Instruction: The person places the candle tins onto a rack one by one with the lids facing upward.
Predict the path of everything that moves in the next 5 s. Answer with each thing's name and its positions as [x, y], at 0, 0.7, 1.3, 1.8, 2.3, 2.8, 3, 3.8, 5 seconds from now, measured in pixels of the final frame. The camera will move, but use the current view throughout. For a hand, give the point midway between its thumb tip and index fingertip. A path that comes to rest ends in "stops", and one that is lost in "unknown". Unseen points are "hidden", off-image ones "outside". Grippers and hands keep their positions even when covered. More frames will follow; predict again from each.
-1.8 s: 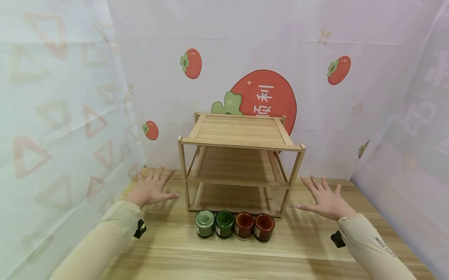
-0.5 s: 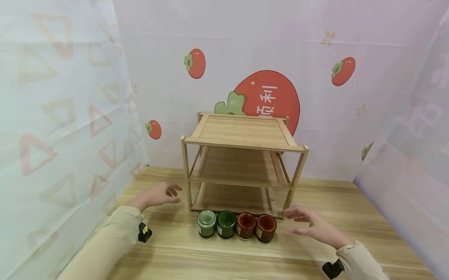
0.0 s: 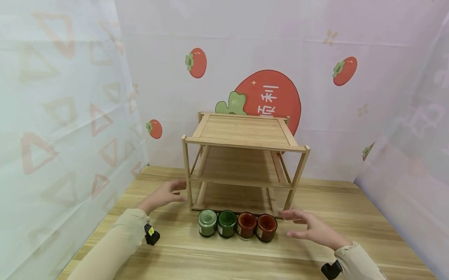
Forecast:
left hand: [187, 191] [189, 195] [190, 199] stops
right hand: [284, 225] [284, 225] [284, 225] [282, 222] [274, 222] [270, 223] [270, 223] [269, 225] [266, 227]

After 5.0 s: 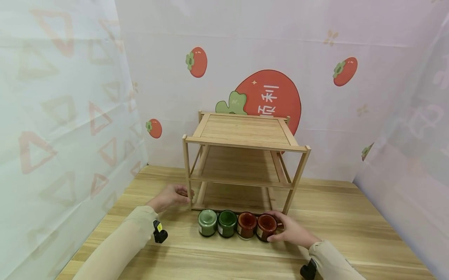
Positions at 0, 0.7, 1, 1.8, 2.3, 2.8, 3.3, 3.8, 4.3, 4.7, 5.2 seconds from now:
amber candle jar with black lid: [266, 228] [266, 228] [267, 228] [273, 211] [271, 207] [270, 205] [269, 198] [263, 180] [257, 140] [240, 120] [222, 108]
right hand: [267, 227] [265, 228] [265, 228] [273, 213] [271, 204] [271, 202] [270, 194] [265, 176] [259, 133] [241, 112] [223, 101]

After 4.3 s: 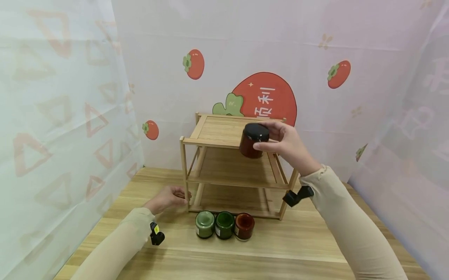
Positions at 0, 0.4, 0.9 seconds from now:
amber candle jar with black lid: [254, 141] [237, 121] [219, 110]
right hand: [256, 134] [238, 114] [220, 103]

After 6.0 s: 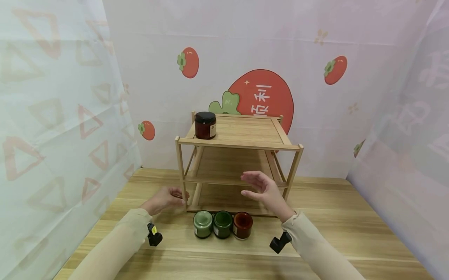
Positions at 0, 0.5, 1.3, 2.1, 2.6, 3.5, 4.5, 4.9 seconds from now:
amber candle jar with silver lid: [242, 226] [242, 226] [242, 226] [242, 226] [242, 226] [243, 226] [249, 206] [251, 205]
right hand: [243, 184] [241, 199] [243, 217] [243, 226] [242, 227] [240, 228] [248, 207] [249, 205]

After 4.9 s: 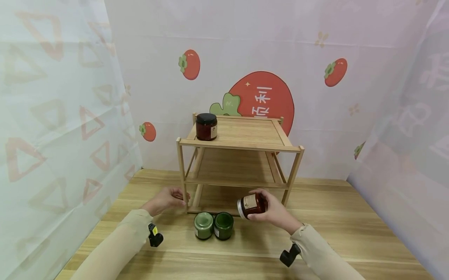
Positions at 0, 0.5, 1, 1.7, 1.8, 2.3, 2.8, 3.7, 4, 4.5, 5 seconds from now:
amber candle jar with silver lid: [252, 206] [250, 209] [251, 206] [253, 200] [254, 199] [257, 190] [258, 176] [247, 141] [241, 132] [235, 127] [231, 122]
right hand: [249, 206] [249, 205] [250, 204] [253, 197] [254, 196] [258, 186] [259, 172] [248, 134] [242, 126] [235, 120] [230, 115]

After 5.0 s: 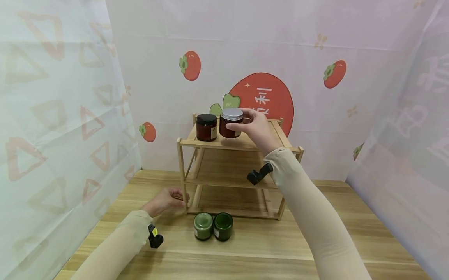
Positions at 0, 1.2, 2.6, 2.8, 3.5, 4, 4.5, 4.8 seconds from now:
right hand: [230, 116] [227, 122] [229, 121] [230, 118] [239, 117] [236, 135] [234, 163] [233, 179]

